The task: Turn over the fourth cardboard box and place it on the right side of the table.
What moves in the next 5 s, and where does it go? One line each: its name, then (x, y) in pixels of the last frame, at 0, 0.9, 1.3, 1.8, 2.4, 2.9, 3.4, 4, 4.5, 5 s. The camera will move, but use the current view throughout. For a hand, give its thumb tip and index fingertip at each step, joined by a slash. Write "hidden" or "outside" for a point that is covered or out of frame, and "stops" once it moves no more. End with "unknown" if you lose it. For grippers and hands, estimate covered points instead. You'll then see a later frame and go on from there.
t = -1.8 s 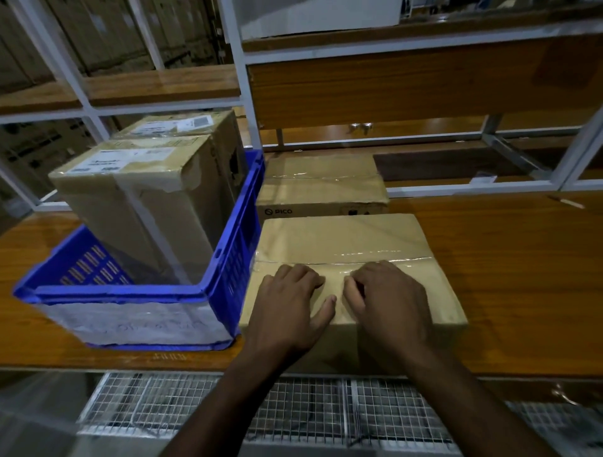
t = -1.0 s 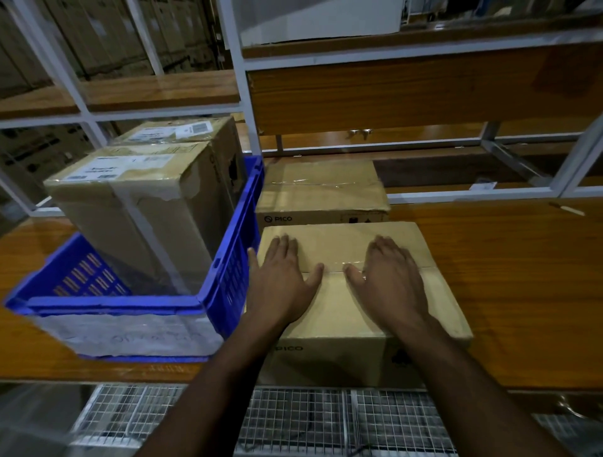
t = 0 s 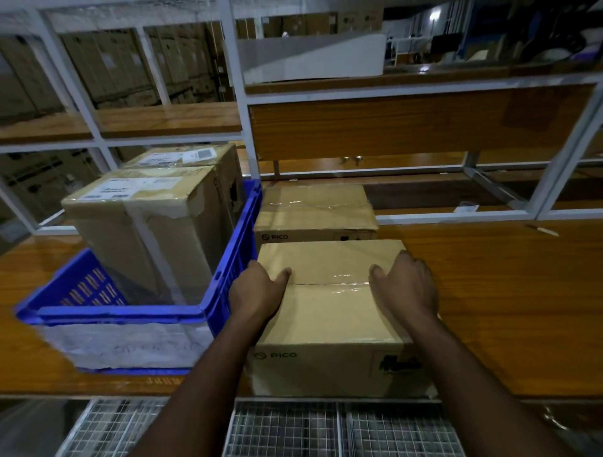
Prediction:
brown PICO cardboard box: (339, 316) (337, 286) (337, 283) (338, 282) (338, 282) (338, 284) (337, 285) (346, 304) (346, 317) (348, 314)
left hand: (288, 266)/(263, 268) (262, 268)/(238, 258) (321, 260)/(308, 241) (314, 247)/(315, 228) (297, 243)/(282, 219) (294, 245)/(267, 217) (296, 249)/(255, 224) (287, 301)/(235, 246) (293, 304)/(269, 304) (324, 303)/(305, 299)
right hand: (372, 264)/(394, 260) (408, 263)/(445, 251) (346, 259)/(348, 246) (319, 245)/(311, 225) (345, 238)/(358, 219) (362, 237)/(381, 223) (376, 234)/(403, 220) (404, 260)/(457, 229) (405, 299)/(424, 293) (373, 284)/(383, 283)

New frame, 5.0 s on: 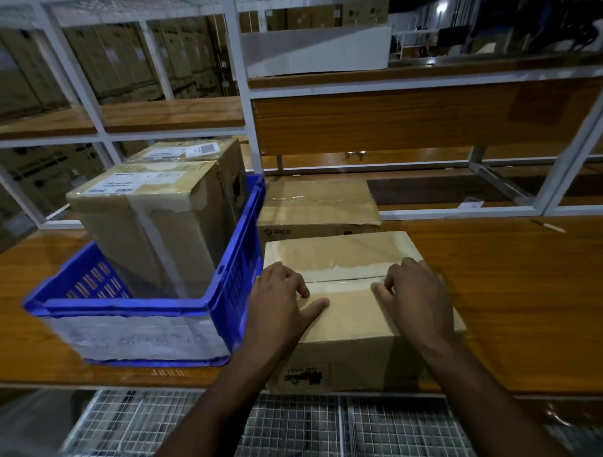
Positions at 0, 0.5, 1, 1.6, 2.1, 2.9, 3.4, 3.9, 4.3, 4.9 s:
brown PICO cardboard box: (351, 309) (353, 308) (353, 309) (347, 311) (348, 307) (347, 291) stops
left hand: (326, 298)/(308, 294) (319, 281)/(323, 262) (321, 273)/(303, 246) (305, 266)/(270, 241) (297, 272)/(268, 248) (315, 265)/(302, 237) (338, 259)/(333, 233) (313, 262)/(302, 230) (288, 244)/(282, 223) (320, 245)/(321, 219)
right hand: (376, 280)/(386, 279) (361, 275)/(356, 263) (345, 267)/(351, 247) (380, 251)/(390, 256) (397, 251)/(424, 231) (386, 252)/(384, 244) (342, 248)/(341, 238) (359, 247)/(368, 233) (373, 235)/(386, 234) (343, 237)/(345, 229)

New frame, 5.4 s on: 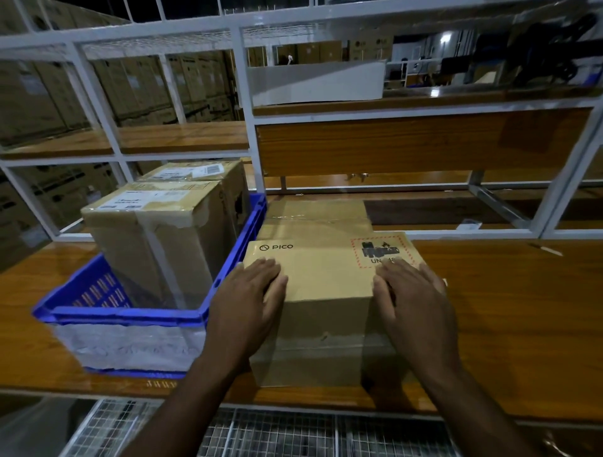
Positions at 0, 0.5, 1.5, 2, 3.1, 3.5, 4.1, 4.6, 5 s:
brown PICO cardboard box: (334, 305) (342, 307) (341, 289) (339, 287) (334, 285) (332, 288) (338, 286) (340, 231) (350, 241)
left hand: (282, 276)/(281, 265) (268, 285)/(245, 262) (274, 295)/(279, 277) (310, 262)/(302, 226) (319, 271)/(295, 216) (313, 284)/(289, 218) (296, 351)/(283, 319) (279, 302)/(270, 267) (260, 270)/(266, 235)
right hand: (378, 279)/(378, 270) (404, 304)/(436, 285) (284, 281)/(282, 240) (325, 267)/(343, 239) (333, 261)/(367, 220) (344, 267)/(374, 228) (365, 363)/(387, 336) (402, 299)/(420, 265) (442, 224)/(454, 188)

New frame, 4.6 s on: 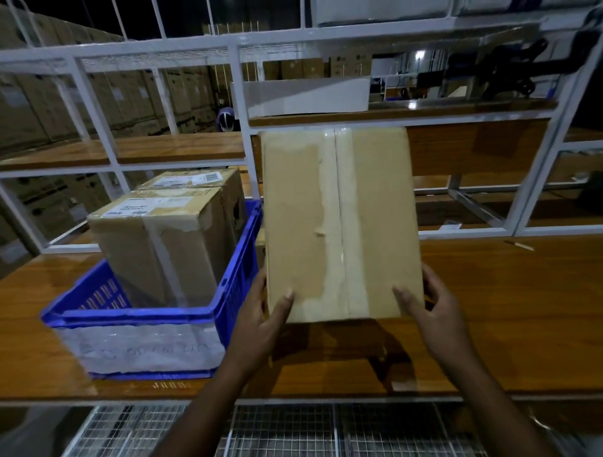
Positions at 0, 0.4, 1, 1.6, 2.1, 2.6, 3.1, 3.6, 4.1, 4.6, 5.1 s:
brown PICO cardboard box: (341, 226) (355, 232) (336, 283) (333, 277) (329, 274) (327, 277) (327, 280) (376, 261) (444, 240) (497, 253) (470, 244)
left hand: (291, 291)/(278, 261) (280, 257)/(276, 231) (269, 252)/(257, 221) (318, 273)/(302, 228) (314, 263)/(300, 225) (305, 311)/(268, 272) (278, 287)/(280, 278) (302, 275)/(270, 271) (371, 260)/(359, 247) (425, 221)/(418, 217) (447, 257)/(415, 217)
right hand: (398, 285)/(412, 255) (431, 215)/(439, 185) (390, 247)/(390, 218) (338, 265)/(348, 225) (337, 259)/(344, 220) (340, 261)/(347, 225) (357, 256)/(369, 230) (453, 223)/(458, 220) (544, 240)/(533, 246) outside/(590, 241) (555, 230)/(559, 231)

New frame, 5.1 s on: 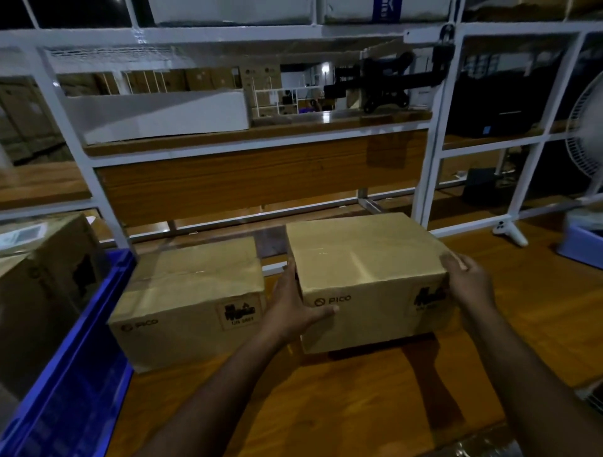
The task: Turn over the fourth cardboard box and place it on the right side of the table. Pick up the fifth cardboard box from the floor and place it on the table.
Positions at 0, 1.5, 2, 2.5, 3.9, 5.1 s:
brown PICO cardboard box: (369, 281) (324, 268) (325, 269) stops
left hand: (344, 308)/(307, 256) (310, 286)/(300, 258) (313, 287)/(296, 256) (263, 340)/(238, 308) unknown
right hand: (447, 251)/(451, 248) (334, 260)/(334, 249) (328, 263)/(327, 251) (268, 316)/(260, 302) unknown

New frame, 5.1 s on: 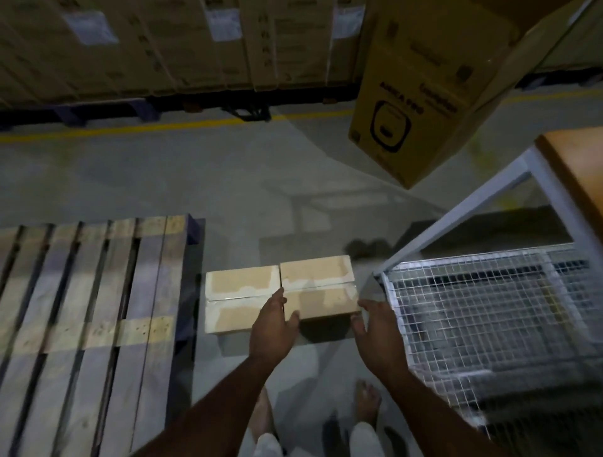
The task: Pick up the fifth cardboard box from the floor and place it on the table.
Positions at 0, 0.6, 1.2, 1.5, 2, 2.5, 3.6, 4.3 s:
brown PICO cardboard box with torn tape strip: (319, 287) (319, 287) (323, 290) (336, 281) (360, 222) (476, 285) hidden hidden
left hand: (294, 313)/(280, 291) (307, 300)/(290, 297) (302, 292)/(285, 299) (302, 275)/(300, 282) (292, 211)/(296, 213) unknown
right hand: (356, 319)/(360, 305) (346, 291)/(350, 284) (346, 295)/(357, 289) (361, 279)/(377, 270) (430, 218)/(448, 208) unknown

